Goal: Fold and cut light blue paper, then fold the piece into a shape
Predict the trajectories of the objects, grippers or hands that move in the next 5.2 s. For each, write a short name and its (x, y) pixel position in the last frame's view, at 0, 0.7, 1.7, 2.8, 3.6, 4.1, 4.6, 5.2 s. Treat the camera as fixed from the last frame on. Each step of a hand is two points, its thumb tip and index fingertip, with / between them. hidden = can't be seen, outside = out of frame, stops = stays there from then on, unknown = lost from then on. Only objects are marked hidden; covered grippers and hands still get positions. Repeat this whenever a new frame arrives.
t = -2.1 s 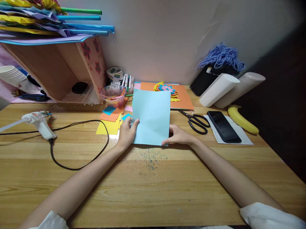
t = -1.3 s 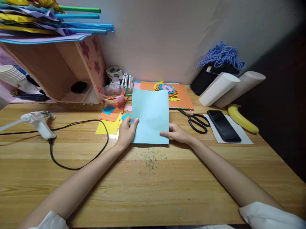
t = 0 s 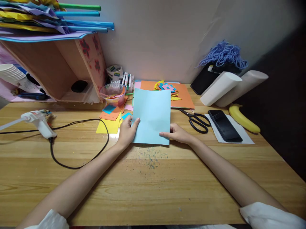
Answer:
right hand: (161, 135)/(156, 132) (160, 136)/(161, 135) (161, 135)/(163, 135) (161, 131)/(161, 136) (161, 131)/(159, 135) (161, 133)/(157, 133) stops

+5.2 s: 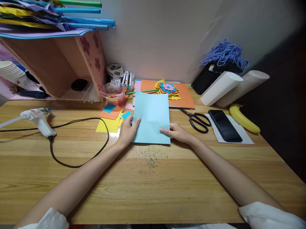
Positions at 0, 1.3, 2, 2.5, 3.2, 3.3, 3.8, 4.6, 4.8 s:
light blue paper sheet: (152, 118) (151, 118) (152, 119) (152, 117) (152, 115) (157, 110) (164, 101) (177, 107) (169, 102)
left hand: (140, 119)/(135, 124) (140, 119)/(137, 124) (140, 119)/(137, 125) (139, 119)/(137, 123) (138, 117)/(136, 125) (138, 116)/(136, 125) (148, 123)/(146, 135) (151, 132)/(151, 136) (150, 130)/(148, 137)
right hand: (161, 131)/(157, 132) (161, 131)/(158, 133) (160, 131)/(158, 133) (161, 132)/(158, 132) (162, 126)/(162, 133) (164, 123)/(164, 129) (161, 130)/(165, 136) (162, 128)/(163, 139) (164, 123)/(165, 135)

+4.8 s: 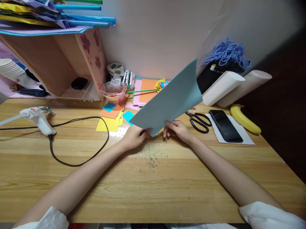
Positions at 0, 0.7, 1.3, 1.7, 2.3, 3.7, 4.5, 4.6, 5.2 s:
light blue paper sheet: (170, 102) (165, 106) (169, 104) (167, 103) (167, 107) (164, 108) (165, 110) (166, 109) (159, 106)
left hand: (150, 129)/(148, 136) (153, 133)/(152, 130) (152, 131)/(149, 132) (152, 132)/(150, 129) (152, 132)/(150, 133) (151, 129)/(149, 131) unknown
right hand: (164, 123)/(166, 135) (161, 133)/(161, 136) (162, 129)/(165, 134) (161, 128)/(164, 133) (161, 128)/(164, 132) (167, 120)/(169, 127) (163, 125)/(166, 134) (162, 127)/(165, 133) (162, 128)/(166, 132)

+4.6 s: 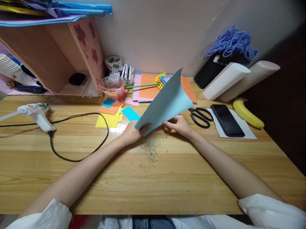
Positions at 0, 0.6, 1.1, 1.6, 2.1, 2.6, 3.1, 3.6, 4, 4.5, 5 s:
light blue paper sheet: (166, 104) (159, 101) (164, 100) (165, 99) (162, 99) (160, 100) stops
left hand: (151, 125)/(149, 128) (152, 128)/(152, 125) (152, 128)/(150, 126) (152, 126)/(150, 123) (151, 127)/(150, 125) (152, 128)/(151, 126) (152, 127)/(150, 126) (151, 127)/(151, 125) (151, 128)/(152, 123) stops
right hand: (162, 122)/(165, 128) (162, 123)/(166, 127) (161, 125)/(165, 130) (164, 120)/(166, 124) stops

